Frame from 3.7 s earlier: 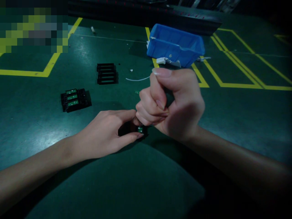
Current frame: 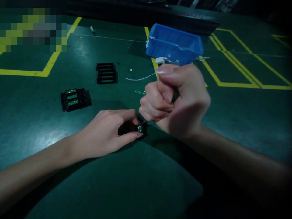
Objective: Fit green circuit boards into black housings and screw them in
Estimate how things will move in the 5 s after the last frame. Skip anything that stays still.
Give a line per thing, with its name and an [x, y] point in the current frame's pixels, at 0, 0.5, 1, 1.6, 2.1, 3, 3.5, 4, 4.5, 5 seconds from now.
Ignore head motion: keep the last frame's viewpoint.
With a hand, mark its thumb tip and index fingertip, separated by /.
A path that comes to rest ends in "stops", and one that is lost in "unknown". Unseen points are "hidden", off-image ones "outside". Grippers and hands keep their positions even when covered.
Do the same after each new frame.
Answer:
screwdriver with dark green handle: [168, 100] [163, 104] [163, 104] [161, 96] [167, 98] [169, 103] [169, 108] [169, 104] [169, 100] [168, 100]
right hand: [169, 71]/[173, 100] [151, 77]/[169, 104] [153, 75]/[169, 103] [150, 58]/[162, 98] [149, 65]/[180, 101] [149, 73]/[182, 107] [151, 77]/[180, 111] unknown

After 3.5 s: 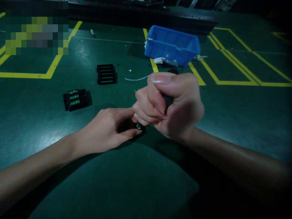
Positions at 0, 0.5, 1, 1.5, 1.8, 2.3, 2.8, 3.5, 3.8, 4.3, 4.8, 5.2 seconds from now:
screwdriver with dark green handle: [162, 104] [162, 101] [162, 97] [161, 97] [161, 97] [160, 99] [160, 98] [162, 96] stops

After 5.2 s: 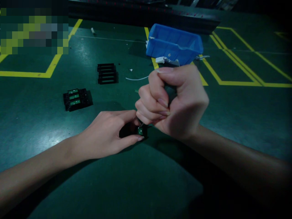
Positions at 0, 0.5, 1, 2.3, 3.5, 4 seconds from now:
screwdriver with dark green handle: [166, 97] [166, 97] [166, 97] [164, 98] [150, 104] [166, 94]
right hand: [150, 71]/[175, 101] [153, 67]/[171, 101] [151, 69]/[174, 100] [147, 72]/[172, 104] [132, 69]/[152, 105] [157, 63]/[172, 94]

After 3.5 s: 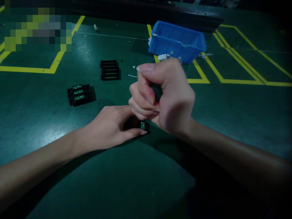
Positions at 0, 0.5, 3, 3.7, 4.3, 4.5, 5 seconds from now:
screwdriver with dark green handle: [155, 96] [170, 88] [153, 99] [168, 92] stops
right hand: [139, 62]/[158, 97] [162, 57]/[177, 87] [128, 73]/[152, 105] [155, 62]/[175, 94] stops

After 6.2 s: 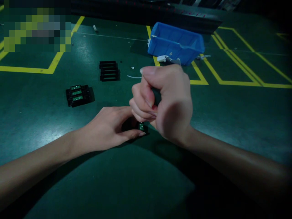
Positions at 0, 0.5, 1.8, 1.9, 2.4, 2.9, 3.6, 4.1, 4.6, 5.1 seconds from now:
screwdriver with dark green handle: hidden hidden [163, 96] [163, 96] [163, 96] [163, 96] [162, 100] [164, 111] [172, 97] [167, 99]

